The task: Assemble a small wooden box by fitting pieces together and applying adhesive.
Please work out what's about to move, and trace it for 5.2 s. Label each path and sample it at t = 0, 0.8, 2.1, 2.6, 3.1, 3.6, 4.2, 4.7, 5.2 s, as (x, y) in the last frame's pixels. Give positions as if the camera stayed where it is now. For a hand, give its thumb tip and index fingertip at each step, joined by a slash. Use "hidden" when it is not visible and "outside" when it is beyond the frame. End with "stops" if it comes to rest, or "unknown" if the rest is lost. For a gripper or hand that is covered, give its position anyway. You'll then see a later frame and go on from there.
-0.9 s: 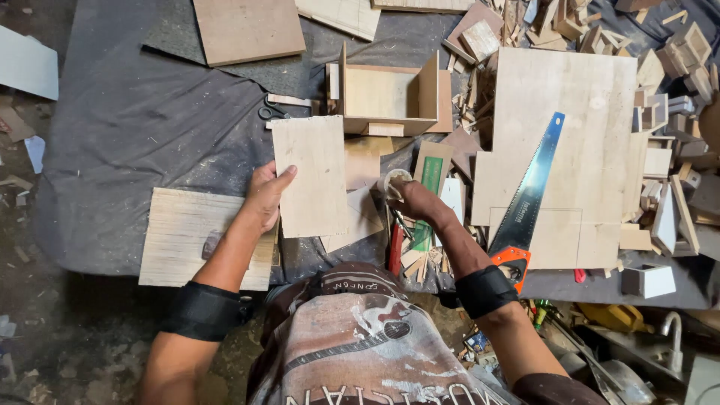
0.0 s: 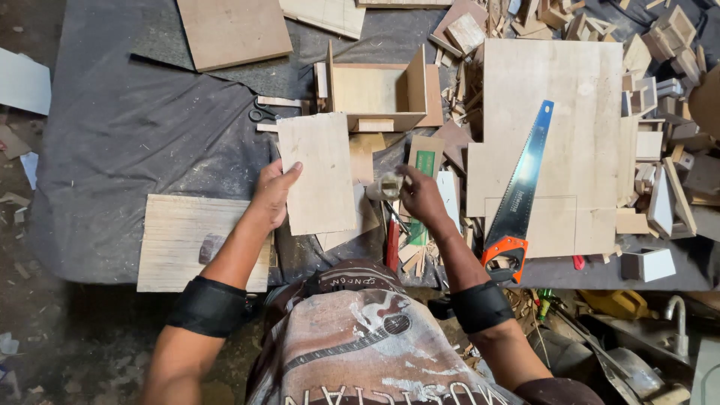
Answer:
small white glue cup: (387, 188) (379, 211) stops
left hand: (301, 164)/(307, 159) (314, 166)/(323, 163) (313, 163)/(323, 157) (308, 159)/(317, 153) (309, 157)/(316, 152) (309, 157)/(316, 154) (304, 153)/(312, 149) (300, 153)/(307, 150) (289, 158)/(294, 155)
right hand: (399, 186)/(396, 169) (395, 161)/(387, 127) (393, 193)/(396, 156) (389, 202)/(382, 174) (387, 196)/(383, 167) (383, 214)/(370, 181) (386, 223)/(377, 197) (381, 219)/(367, 192) (378, 240)/(356, 213)

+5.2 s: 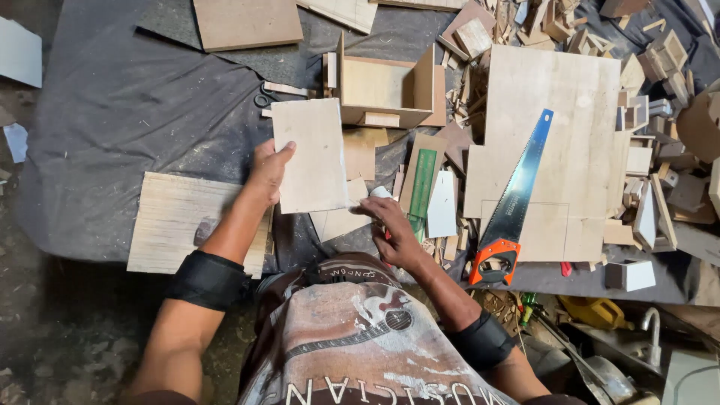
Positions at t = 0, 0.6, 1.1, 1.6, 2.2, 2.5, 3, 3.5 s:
small rectangular plywood panel: (311, 155) (300, 191) (295, 196) (290, 190) (290, 193) (290, 197) (293, 192) (300, 200)
left hand: (295, 144)/(300, 141) (287, 179)/(293, 179) (283, 183)/(291, 183) (278, 177)/(285, 178) (277, 180)/(284, 181) (278, 181)/(284, 181) (281, 179)/(286, 176) (292, 187)/(293, 181)
right hand: (380, 230)/(362, 201) (355, 191)/(348, 145) (353, 189)/(341, 149) (353, 201)/(329, 172) (348, 187)/(322, 156) (359, 173)/(341, 135) (366, 206)/(356, 168) (443, 218)/(457, 188)

